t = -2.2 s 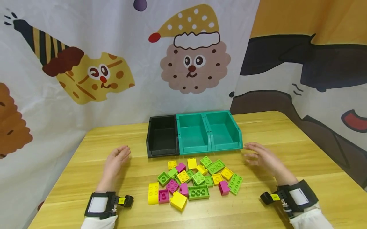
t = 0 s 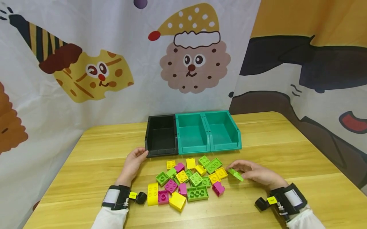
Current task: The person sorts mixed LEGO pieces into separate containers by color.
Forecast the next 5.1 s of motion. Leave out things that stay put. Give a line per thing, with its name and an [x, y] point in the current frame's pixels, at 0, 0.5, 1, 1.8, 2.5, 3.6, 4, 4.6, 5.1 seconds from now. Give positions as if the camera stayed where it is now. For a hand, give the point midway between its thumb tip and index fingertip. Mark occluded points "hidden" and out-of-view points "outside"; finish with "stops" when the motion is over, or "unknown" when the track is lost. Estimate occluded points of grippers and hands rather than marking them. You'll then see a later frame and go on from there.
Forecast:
flat lime green LEGO plate: [236, 174] [236, 170] [235, 154] [222, 123] [218, 133] [217, 139] stops
right hand: [237, 172] [239, 168] [239, 153] [226, 121] [219, 134] [218, 138] [218, 131] [214, 153] [217, 178]

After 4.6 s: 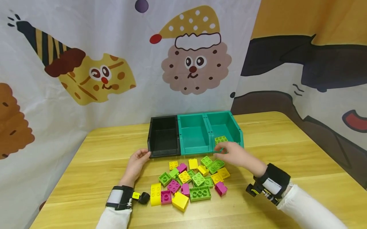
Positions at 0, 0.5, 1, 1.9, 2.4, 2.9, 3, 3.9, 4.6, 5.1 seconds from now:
magenta square LEGO brick: [221, 188] [221, 188] [220, 188] [222, 187] [223, 183] [222, 173] [220, 169] [198, 131] [192, 137] [192, 141]
right hand: [216, 154] [219, 178] [221, 189] [221, 189] [222, 186] [221, 176] [219, 171] [199, 131] [193, 133] [194, 138]

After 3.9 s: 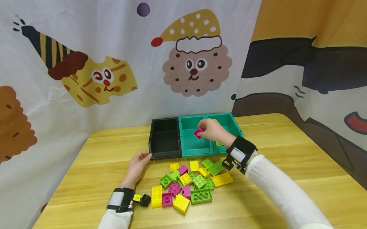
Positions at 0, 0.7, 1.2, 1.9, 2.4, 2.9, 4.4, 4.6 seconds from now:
magenta square LEGO brick: [199, 133] [193, 139] [193, 143] stops
right hand: [200, 133] [194, 134] [195, 140] [190, 136] [194, 140] [197, 149] [223, 174] [223, 176]

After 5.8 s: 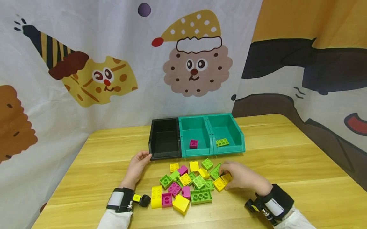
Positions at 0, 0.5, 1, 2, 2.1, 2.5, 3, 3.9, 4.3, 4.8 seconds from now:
yellow square LEGO brick: [227, 178] [228, 178] [227, 178] [221, 163] [218, 157] [199, 146] [168, 141] hidden hidden [168, 150]
right hand: [225, 184] [227, 183] [225, 182] [219, 164] [216, 160] [196, 148] [165, 144] [164, 155] [159, 154] [173, 143]

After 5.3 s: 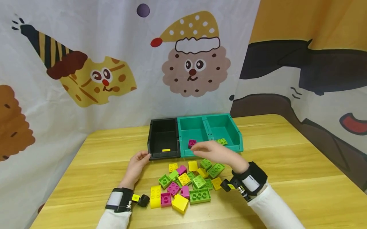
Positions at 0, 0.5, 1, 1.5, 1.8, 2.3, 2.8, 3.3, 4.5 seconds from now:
yellow square LEGO brick: [217, 183] [217, 183] [217, 183] [217, 183] [218, 183] [219, 183] [217, 179] [214, 175] [171, 137]
right hand: [194, 152] [210, 163] [217, 173] [216, 183] [216, 186] [218, 187] [217, 182] [214, 178] [171, 139]

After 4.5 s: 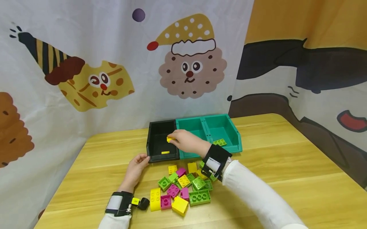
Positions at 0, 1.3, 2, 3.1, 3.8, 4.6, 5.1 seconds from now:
yellow square LEGO brick: [170, 139] hidden [171, 150] stops
right hand: [170, 141] [172, 155] [173, 144] [209, 164] [215, 178] [216, 178] [214, 174]

